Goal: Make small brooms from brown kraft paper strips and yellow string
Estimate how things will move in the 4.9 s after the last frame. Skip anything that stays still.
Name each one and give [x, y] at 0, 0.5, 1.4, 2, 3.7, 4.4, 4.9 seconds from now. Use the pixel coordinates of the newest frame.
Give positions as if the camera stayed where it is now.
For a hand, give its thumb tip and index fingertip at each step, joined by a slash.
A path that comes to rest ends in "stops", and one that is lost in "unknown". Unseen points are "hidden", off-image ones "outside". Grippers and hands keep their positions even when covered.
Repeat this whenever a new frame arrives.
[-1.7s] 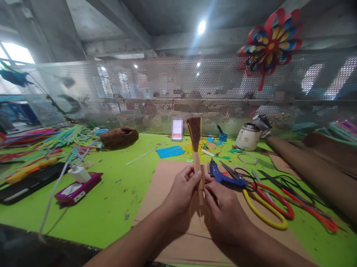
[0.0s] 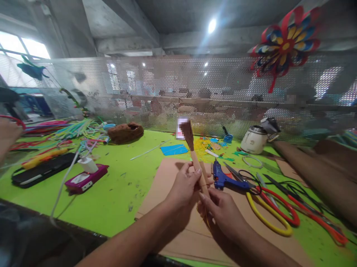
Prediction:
small brown kraft paper broom with yellow string: [196, 162] [196, 162] [199, 162] [206, 165] [191, 157] [194, 164] [200, 163]
blue hot glue gun: [221, 179] [221, 179] [221, 179] [221, 179] [220, 177] [240, 174] [239, 171]
left hand: [203, 169]/[198, 165] [207, 173]/[205, 168] [209, 174]/[207, 173] [216, 176]/[215, 176] [198, 161]/[196, 166] [201, 165]/[198, 169] [204, 169]/[204, 172]
right hand: [199, 192]/[199, 203] [205, 194]/[201, 194] [214, 185]/[215, 194] [215, 181]/[209, 176] [230, 181]/[226, 180] [243, 178]/[232, 184] [243, 178]/[236, 187]

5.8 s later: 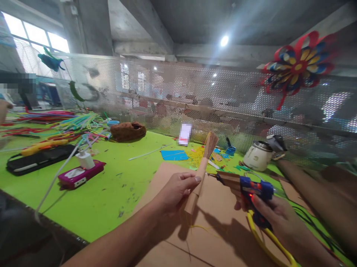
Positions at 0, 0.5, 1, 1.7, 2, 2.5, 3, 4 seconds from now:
right hand: [251, 196]/[244, 209] [252, 197]/[246, 211] [252, 195]/[245, 208] [252, 194]/[240, 202] [252, 195]/[241, 203] [253, 194]/[237, 196] [250, 197]/[238, 208] [250, 198]/[242, 208]

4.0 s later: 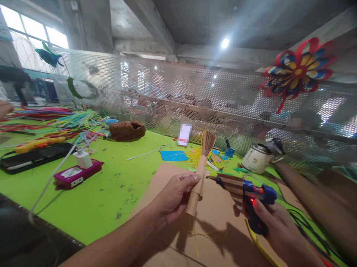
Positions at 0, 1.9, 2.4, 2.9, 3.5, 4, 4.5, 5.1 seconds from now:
blue hot glue gun: [250, 191] [250, 193] [249, 191] [245, 200] [244, 202] [243, 201] [244, 201] [247, 195]
right hand: [251, 201]/[242, 212] [252, 202]/[243, 213] [250, 200]/[241, 210] [248, 210]/[240, 220] [246, 212]/[239, 220] [245, 213]/[237, 219] [247, 214]/[237, 221] [248, 205]/[237, 210]

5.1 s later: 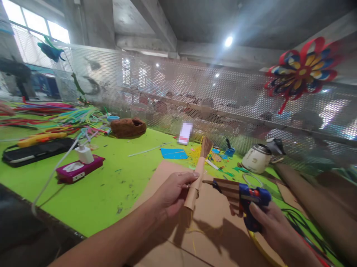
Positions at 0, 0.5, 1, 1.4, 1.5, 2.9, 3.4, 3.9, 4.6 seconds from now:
blue hot glue gun: [247, 194] [247, 191] [251, 193] [246, 184] [236, 187] [219, 187] stops
right hand: [247, 203]/[236, 208] [249, 200]/[239, 207] [252, 201]/[239, 200] [239, 189]/[236, 192] [229, 191]/[228, 187] [196, 211]/[193, 190] [200, 203]/[193, 199] [204, 203]/[200, 210] [202, 203]/[195, 209]

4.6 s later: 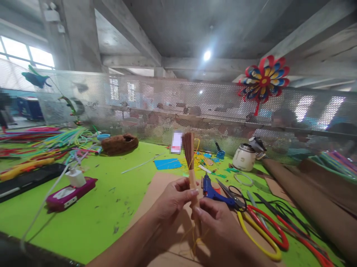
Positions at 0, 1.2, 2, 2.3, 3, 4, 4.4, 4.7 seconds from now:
small brown kraft paper broom with yellow string: [193, 180] [193, 184] [192, 186] [191, 187] [191, 184] [199, 178] stops
left hand: [200, 192]/[199, 185] [202, 200]/[193, 173] [198, 194]/[188, 172] [198, 192]/[186, 172] [196, 188]/[184, 171] [185, 175]/[181, 188] [185, 174]/[185, 185] [189, 176]/[185, 194]
right hand: [194, 207]/[190, 215] [193, 209]/[194, 211] [190, 208]/[190, 206] [190, 207]/[195, 214] [190, 208]/[199, 221] [198, 198]/[203, 211] [201, 197]/[206, 209] [200, 197]/[205, 207]

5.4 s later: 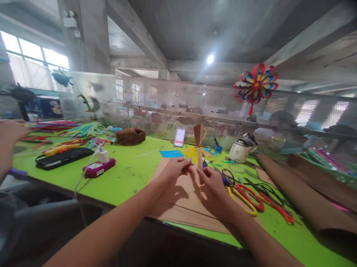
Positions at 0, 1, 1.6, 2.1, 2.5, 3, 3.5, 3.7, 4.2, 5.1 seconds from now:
small brown kraft paper broom with yellow string: [200, 156] [194, 154] [190, 154] [190, 154] [190, 153] [188, 153] stops
left hand: [196, 161]/[196, 169] [199, 161]/[200, 164] [195, 157]/[193, 159] [195, 161]/[191, 161] [195, 161]/[192, 161] [195, 159]/[193, 159] [193, 157]/[192, 158] [193, 156]/[192, 158] [192, 157]/[191, 159] [193, 157]/[188, 158]
right hand: [198, 170]/[201, 179] [198, 168]/[199, 179] [193, 175]/[191, 179] unknown

